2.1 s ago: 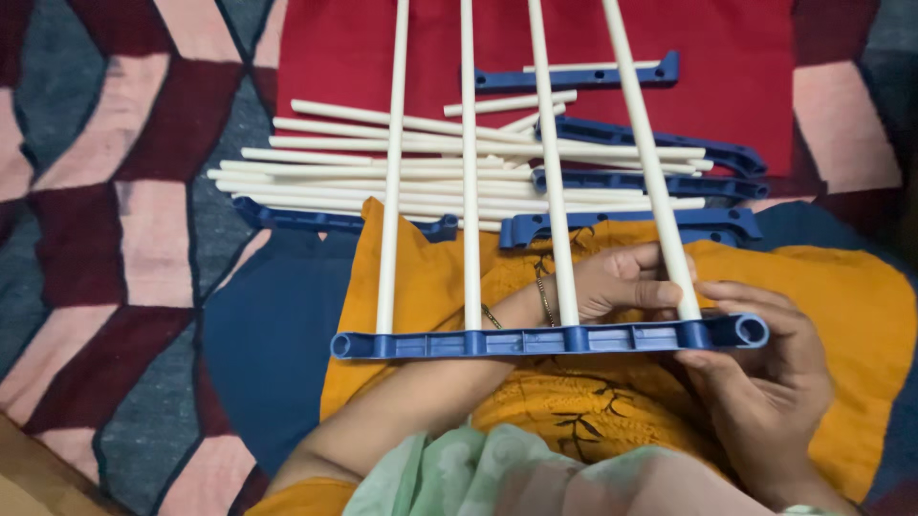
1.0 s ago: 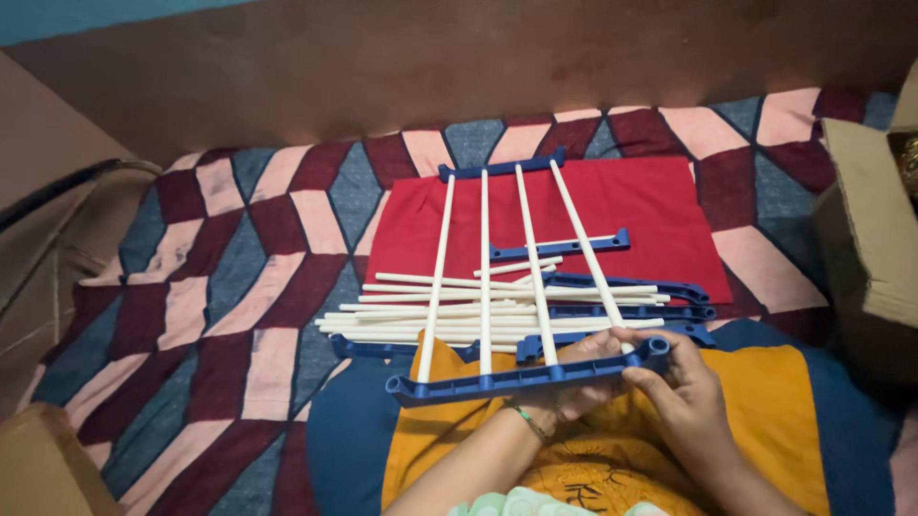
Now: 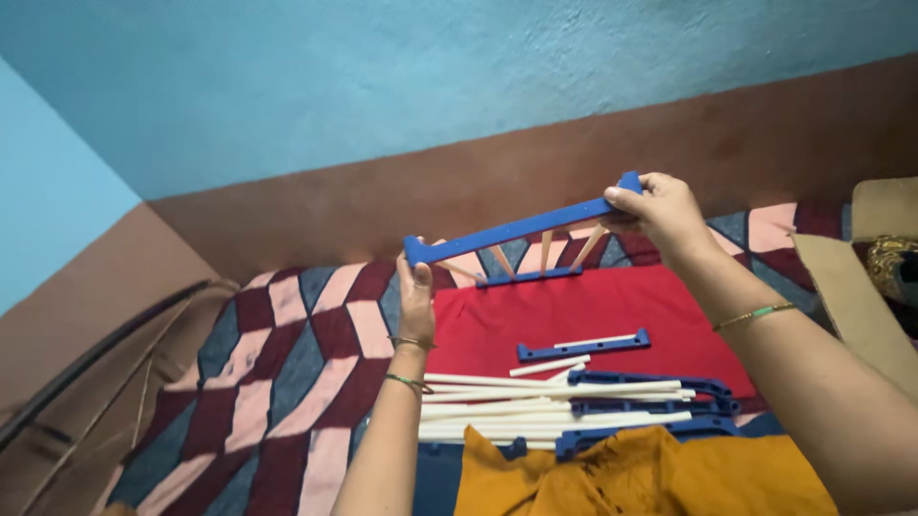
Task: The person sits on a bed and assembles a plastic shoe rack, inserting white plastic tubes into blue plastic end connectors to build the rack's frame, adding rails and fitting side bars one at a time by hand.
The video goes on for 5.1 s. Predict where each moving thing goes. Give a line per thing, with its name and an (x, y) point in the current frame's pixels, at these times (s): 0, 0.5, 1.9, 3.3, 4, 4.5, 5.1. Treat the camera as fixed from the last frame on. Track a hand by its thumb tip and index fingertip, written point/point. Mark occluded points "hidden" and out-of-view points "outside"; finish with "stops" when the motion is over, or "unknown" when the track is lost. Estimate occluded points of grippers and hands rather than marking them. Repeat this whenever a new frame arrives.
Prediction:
rack shelf of four white rails with blue ends: (528, 251) (531, 218) (537, 219) stops
left hand: (420, 266)/(420, 241) (431, 185)/(451, 187) (440, 128)/(421, 130) (551, 122)/(552, 102) (562, 118)/(556, 106) stops
right hand: (611, 189)/(615, 192) (620, 134)/(616, 150) (612, 87)/(609, 103) (611, 84)/(631, 87) (555, 148)/(550, 144) (562, 148)/(549, 152) (547, 171)/(567, 148)

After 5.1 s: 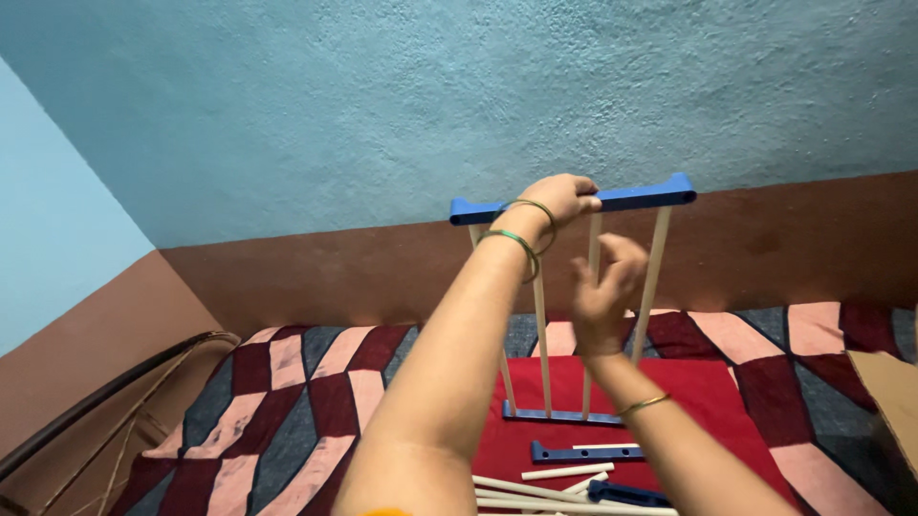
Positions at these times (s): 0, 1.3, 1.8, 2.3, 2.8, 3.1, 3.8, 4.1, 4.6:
left hand: (598, 203)/(597, 191) (578, 195)/(590, 178) (691, 182)/(676, 193) (689, 194)/(679, 210) (707, 191)/(696, 205) (701, 205)/(676, 221) (709, 208)/(706, 212) (709, 146)/(714, 123) (502, 337)/(490, 291)
right hand: (581, 262)/(604, 240) (621, 276)/(646, 255) (643, 261)/(634, 276) (648, 266)/(648, 281) (668, 265)/(656, 262) (671, 263)/(652, 273) (680, 265)/(659, 267) (686, 258)/(658, 262) (655, 296)/(657, 283)

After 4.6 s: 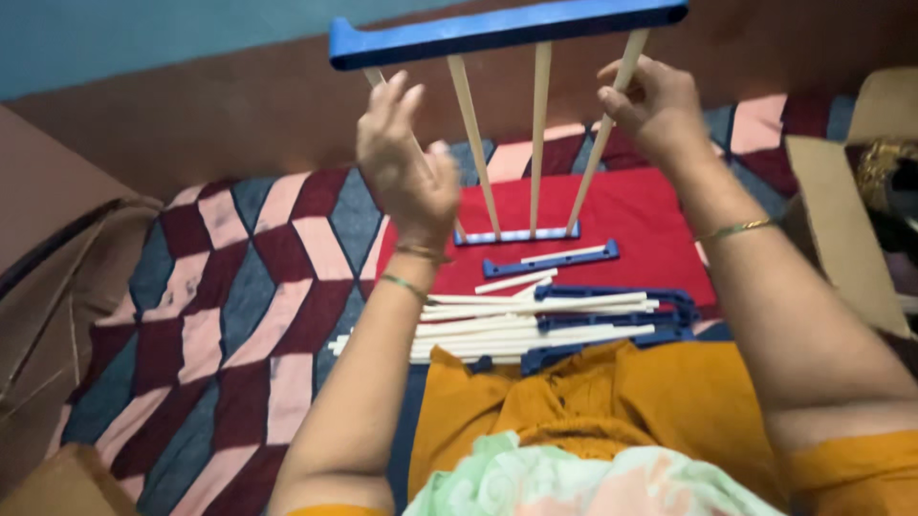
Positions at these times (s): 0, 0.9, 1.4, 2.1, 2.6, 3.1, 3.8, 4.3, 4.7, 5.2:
rack shelf of four white rails with blue ends: (509, 143) (521, 107) (509, 183) (552, 219) (555, 218) (552, 209) (551, 201) stops
left hand: (438, 151)/(418, 95) (356, 267)/(356, 264) (366, 266)/(358, 250) (418, 259)/(413, 241) (425, 261)/(417, 241) (421, 270)/(405, 256) (445, 318)/(441, 304) (457, 332)/(455, 317) (432, 347)/(431, 331) (441, 370)/(436, 347)
right hand: (603, 92)/(607, 77) (682, 46)/(675, 60) (628, 188)/(619, 198) (645, 245)/(630, 255) (646, 248)/(640, 269) (649, 262)/(651, 281) (645, 297)/(655, 292) (599, 307)/(587, 290) (613, 305)/(609, 300) (614, 285)/(610, 278)

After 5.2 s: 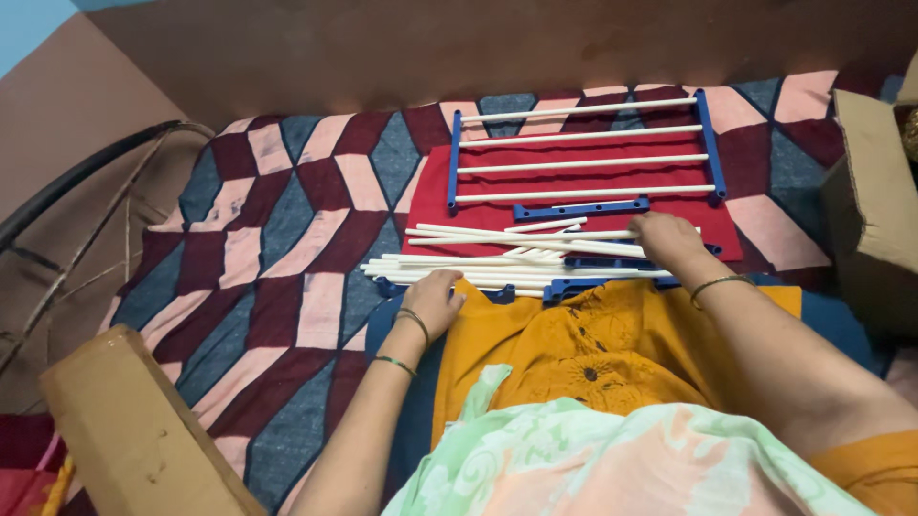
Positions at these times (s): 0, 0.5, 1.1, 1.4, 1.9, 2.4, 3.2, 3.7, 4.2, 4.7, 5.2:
short white tube: (545, 225) (545, 225) (545, 225) (545, 225) (545, 225) (545, 225) (550, 234) (544, 215) (489, 198) (474, 188) (472, 200)
bunch of long white tubes: (552, 239) (560, 241) (558, 247) (555, 247) (548, 245) (546, 250) (534, 244) stops
left hand: (462, 296)/(459, 276) (488, 328)/(489, 329) (406, 342)/(415, 336) (472, 310)/(476, 301) (592, 349)/(571, 329) (570, 366)/(565, 345) (429, 180)/(437, 175) (431, 211)/(440, 217) (439, 226)/(459, 233) (442, 231)/(470, 223) (445, 232)/(467, 217)
right hand: (637, 235)/(634, 230) (648, 222)/(654, 222) (640, 242)/(641, 241) (644, 252)/(640, 252) (627, 268)/(622, 264) (626, 265)/(626, 265) (568, 238)/(564, 237) (556, 227)/(555, 217) (503, 206)/(497, 204) (463, 217)/(476, 212) (458, 225)/(465, 219)

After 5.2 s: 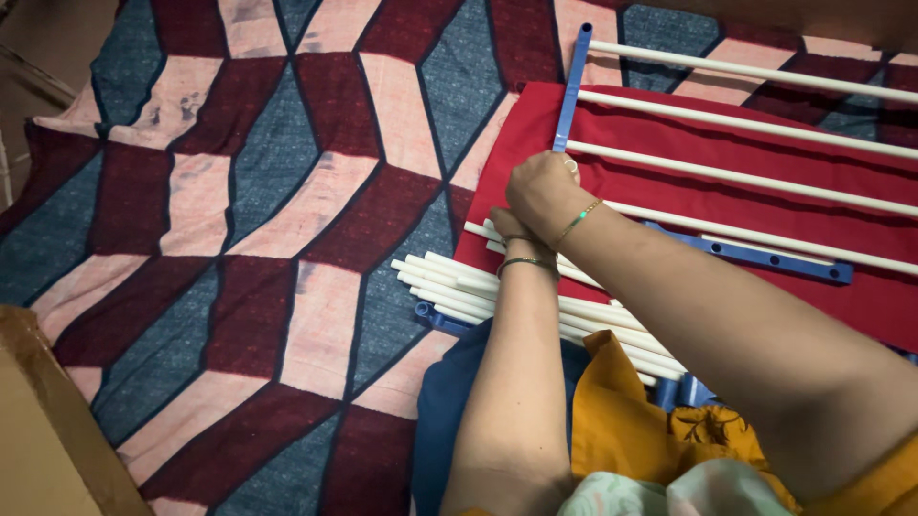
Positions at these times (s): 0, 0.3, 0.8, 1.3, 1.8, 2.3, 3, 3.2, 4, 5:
rack shelf of four white rails with blue ends: (753, 151) (759, 151) (771, 155) (771, 155) (771, 155) (771, 155) (771, 155) (771, 155) (738, 144) (705, 149)
short white tube: (767, 249) (767, 249) (767, 249) (753, 247) (745, 259) (740, 285) (765, 209) (691, 127) (631, 17) outside
blue plastic end connector: (749, 255) (749, 255) (749, 255) (749, 255) (726, 272) (723, 269) (738, 280) stops
left hand: (500, 199)/(533, 181) (492, 194)/(522, 186) (472, 187)/(490, 196) (470, 186)/(489, 194) (475, 188)/(491, 193) (492, 184)/(508, 187) (494, 183)/(512, 186) (499, 185)/(517, 189) (518, 193)/(554, 188) (527, 201)/(562, 192)
right hand: (529, 207)/(540, 198) (521, 203)/(532, 199) (746, 257)/(734, 243) (756, 274)/(752, 250) (756, 266)/(760, 258) (729, 261)/(737, 265) (760, 190)/(748, 175) (695, 156)/(686, 121) (639, 19)/(634, 21) outside

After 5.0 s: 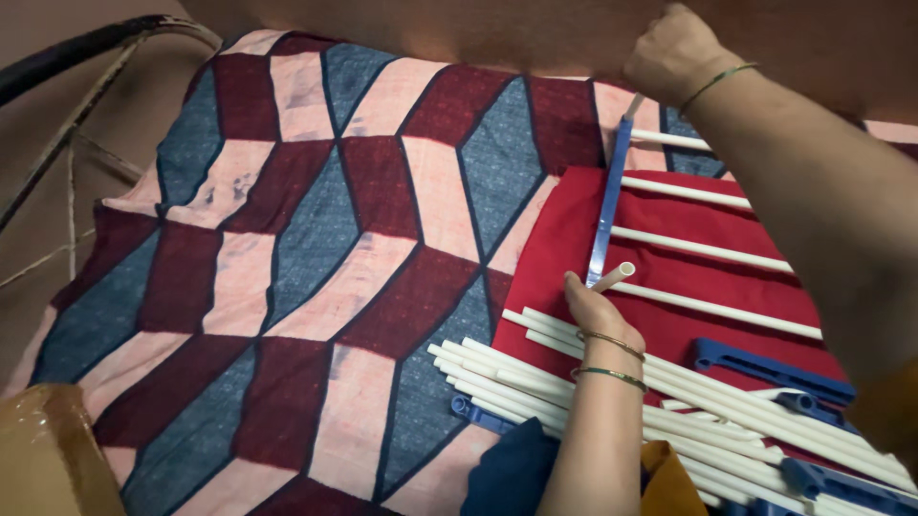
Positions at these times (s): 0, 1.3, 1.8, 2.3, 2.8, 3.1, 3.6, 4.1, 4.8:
rack shelf of four white rails with blue ends: (760, 229) (825, 248) stops
short white tube: (648, 72) hidden hidden hidden (730, 121) stops
short white tube: (732, 400) (732, 400) (732, 400) (721, 407) (711, 413) (715, 417) (711, 414) (714, 401) outside
left hand: (567, 277)/(603, 267) (548, 268)/(564, 268) (514, 246)/(525, 254) (525, 249)/(533, 256) (519, 247)/(527, 253) (519, 249)/(522, 254) (519, 249)/(525, 253) (515, 246)/(518, 246) (529, 245)/(544, 209)

